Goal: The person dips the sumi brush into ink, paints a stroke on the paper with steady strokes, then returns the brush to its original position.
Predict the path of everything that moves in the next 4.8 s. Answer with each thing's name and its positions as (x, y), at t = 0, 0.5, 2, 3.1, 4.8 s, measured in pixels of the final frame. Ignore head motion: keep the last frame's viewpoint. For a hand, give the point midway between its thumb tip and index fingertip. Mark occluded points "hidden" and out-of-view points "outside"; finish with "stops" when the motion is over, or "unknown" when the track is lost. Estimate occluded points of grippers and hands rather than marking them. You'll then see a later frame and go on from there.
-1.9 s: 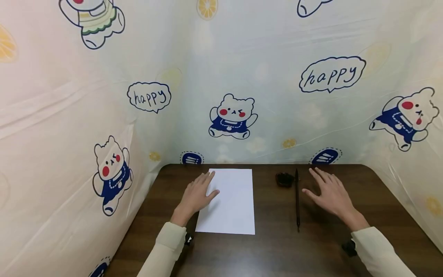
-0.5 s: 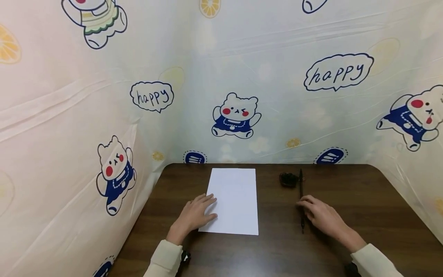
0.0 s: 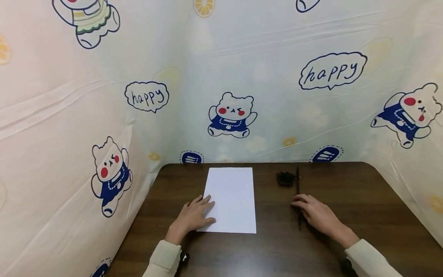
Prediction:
dark sumi brush: (298, 198) (298, 198) (297, 195) (298, 181) (304, 170)
right hand: (290, 208) (291, 208) (290, 201) (291, 182) (300, 167)

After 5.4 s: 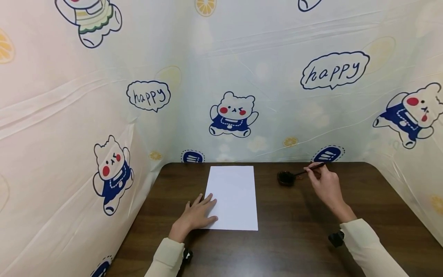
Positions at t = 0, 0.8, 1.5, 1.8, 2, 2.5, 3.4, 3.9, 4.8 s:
dark sumi brush: (307, 171) (306, 170) (308, 171) (308, 173) (308, 174) (310, 172) (315, 172) (318, 173) (319, 173)
right hand: (303, 169) (302, 169) (304, 169) (305, 171) (305, 171) (308, 170) (316, 170) stops

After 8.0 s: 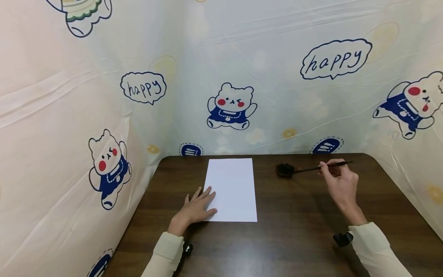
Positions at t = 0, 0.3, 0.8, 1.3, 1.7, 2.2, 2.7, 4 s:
dark sumi brush: (318, 168) (314, 168) (315, 171) (316, 172) (318, 172) (323, 168) (320, 159) (326, 159)
right hand: (318, 164) (313, 164) (314, 168) (316, 168) (318, 168) (322, 164) (320, 155) (327, 155)

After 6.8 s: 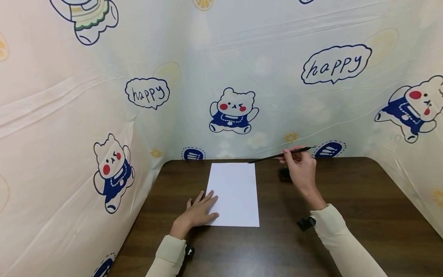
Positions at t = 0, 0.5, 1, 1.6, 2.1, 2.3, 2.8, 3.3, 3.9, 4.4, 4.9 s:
dark sumi brush: (280, 155) (269, 156) (260, 160) (249, 164) (245, 165) (243, 165) (241, 167) (237, 168) (233, 170) (232, 171) (232, 173)
right hand: (279, 150) (267, 153) (257, 156) (245, 160) (240, 161) (239, 162) (236, 164) (233, 164) (228, 166) (227, 168) (226, 170)

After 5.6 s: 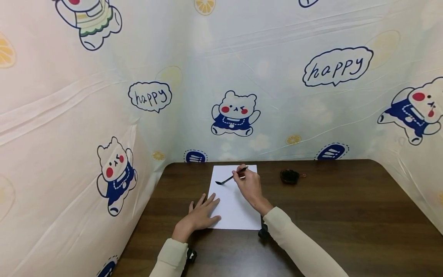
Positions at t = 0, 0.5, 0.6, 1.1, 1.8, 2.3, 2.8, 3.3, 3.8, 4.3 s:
dark sumi brush: (233, 176) (236, 176) (236, 176) (239, 176) (245, 177) (250, 176) (254, 177) (258, 177) (264, 177) (267, 177)
right hand: (228, 173) (231, 173) (231, 173) (234, 173) (240, 173) (245, 173) (250, 173) (254, 174) (258, 173) (263, 173)

